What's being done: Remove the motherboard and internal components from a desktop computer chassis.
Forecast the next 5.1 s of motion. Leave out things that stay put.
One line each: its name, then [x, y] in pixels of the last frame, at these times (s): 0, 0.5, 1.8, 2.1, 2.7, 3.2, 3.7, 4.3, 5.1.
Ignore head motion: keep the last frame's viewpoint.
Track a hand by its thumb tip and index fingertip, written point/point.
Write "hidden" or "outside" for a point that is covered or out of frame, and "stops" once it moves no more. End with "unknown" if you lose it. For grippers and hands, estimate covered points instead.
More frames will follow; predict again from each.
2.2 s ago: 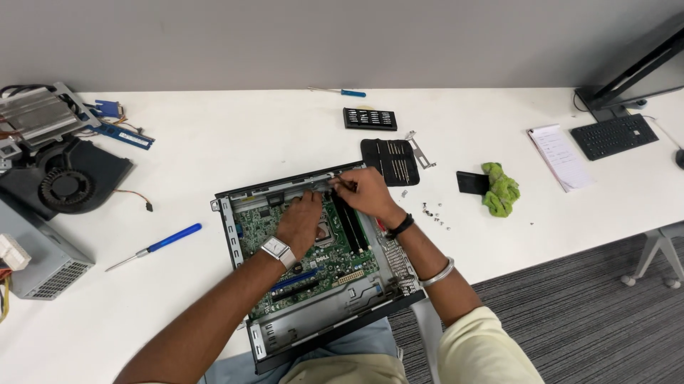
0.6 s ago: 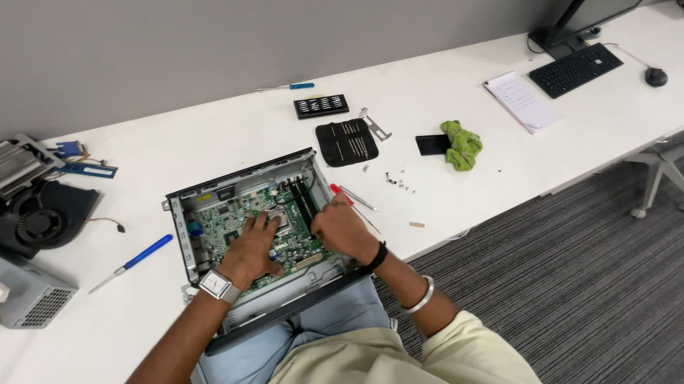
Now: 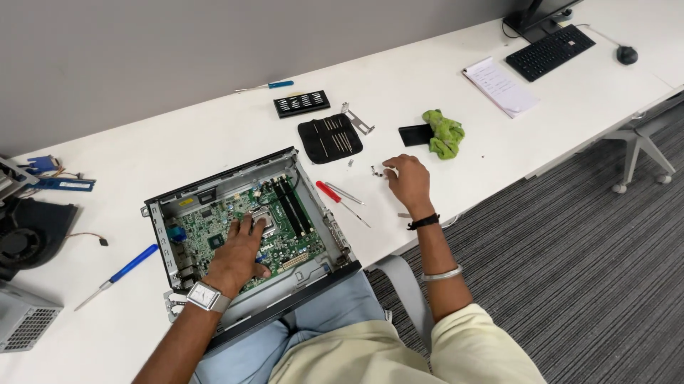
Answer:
large blue-handled screwdriver: [119, 276] [119, 276] [119, 276] [119, 276] [119, 276] [119, 276] [124, 275] [249, 184] [328, 229]
small silver screw: hidden hidden hidden [377, 167] [303, 227] hidden hidden hidden hidden
left hand: [265, 279]/[263, 220] [265, 278]/[262, 225] [265, 278]/[262, 226] [265, 278]/[263, 227] [294, 236]/[304, 221] [283, 260]/[275, 255] [289, 260]/[286, 251] [289, 258]/[285, 255] [311, 246]/[314, 240]
right hand: [383, 174]/[380, 167] [376, 174]/[375, 173] [381, 173]/[374, 171] [378, 165]/[376, 166] [308, 226]/[304, 231] [205, 250]/[208, 243] [146, 259]/[144, 261] [252, 180]/[249, 173] [329, 232]/[328, 224]

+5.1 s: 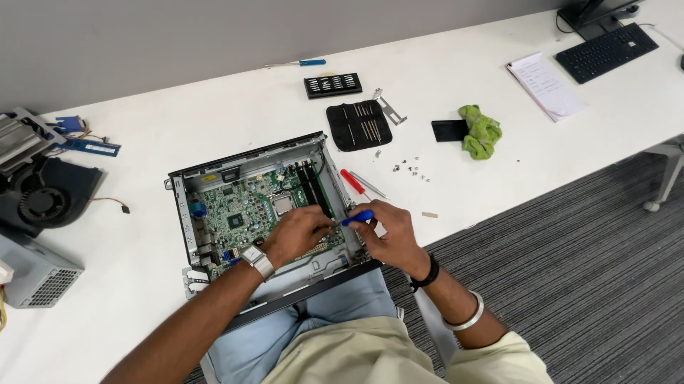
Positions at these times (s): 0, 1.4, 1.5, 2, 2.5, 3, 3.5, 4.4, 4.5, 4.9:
large blue-handled screwdriver: [352, 221] [349, 221] [349, 221] [346, 225] [344, 227] [408, 181] [378, 166] [379, 179] stops
silver precision screwdriver: [369, 186] [369, 186] [369, 186] [369, 186] [369, 186] [369, 186] [369, 186] [388, 173] [389, 173] [351, 220]
left hand: [330, 234]/[332, 229] [329, 235]/[333, 230] [330, 236]/[334, 230] [321, 231]/[334, 226] [322, 230]/[328, 220] [318, 217]/[318, 213] [315, 216]/[316, 212] [321, 236]/[324, 231] [322, 236]/[324, 231] [324, 231]/[328, 225]
right hand: [352, 223]/[352, 215] [351, 221]/[350, 212] [351, 221]/[350, 212] [352, 226]/[348, 220] [350, 229]/[346, 222] [412, 166]/[413, 169] [364, 167]/[374, 156] [398, 156]/[392, 159] [400, 158]/[393, 159] [357, 220]/[361, 209]

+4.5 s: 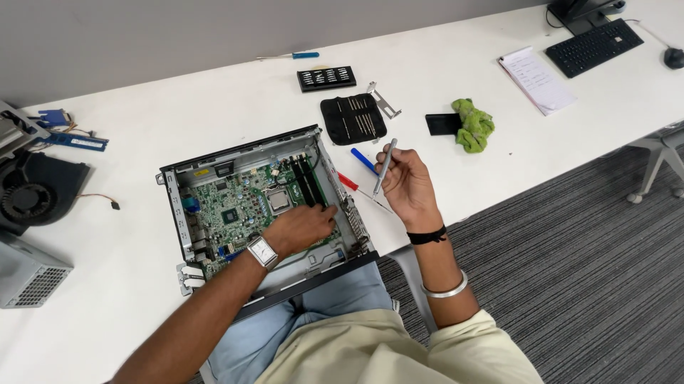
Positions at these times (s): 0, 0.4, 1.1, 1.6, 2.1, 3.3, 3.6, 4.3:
silver precision screwdriver: [385, 166] [347, 213] [344, 228] [343, 226] stops
right hand: [396, 151]/[389, 152] [353, 213]/[357, 202] [340, 233]/[340, 220] [340, 231]/[341, 218] [342, 229]/[342, 215] [342, 226]/[339, 214] stops

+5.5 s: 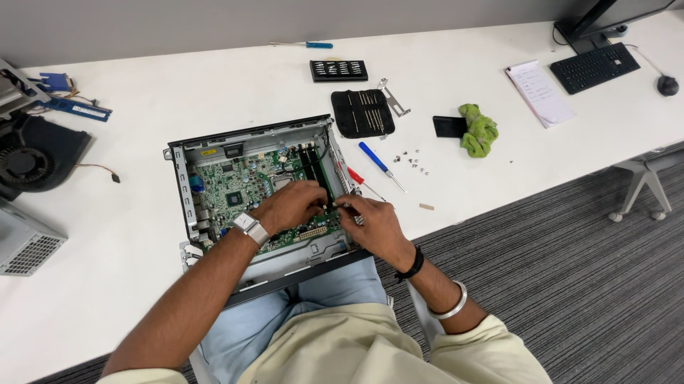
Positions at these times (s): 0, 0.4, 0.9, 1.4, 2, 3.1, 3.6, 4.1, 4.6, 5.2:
silver precision screwdriver: [344, 210] [343, 209] [336, 203] hidden hidden [333, 203] [330, 208] [348, 189] [364, 173] [362, 170]
left hand: [321, 214]/[321, 206] [321, 213]/[321, 206] [337, 208]/[334, 203] [337, 209]/[335, 204] [333, 209]/[337, 201] [330, 211]/[325, 210] [320, 168]/[317, 171] [334, 197]/[326, 183] [310, 184]/[297, 192] [308, 182]/[294, 193]
right hand: [342, 214]/[339, 199] [341, 212]/[338, 196] [339, 205]/[337, 193] [337, 205]/[344, 195] [336, 207]/[344, 198] [333, 208]/[333, 198] [332, 212]/[325, 209] [350, 184]/[347, 180] [355, 177]/[363, 173] [365, 160]/[365, 157]

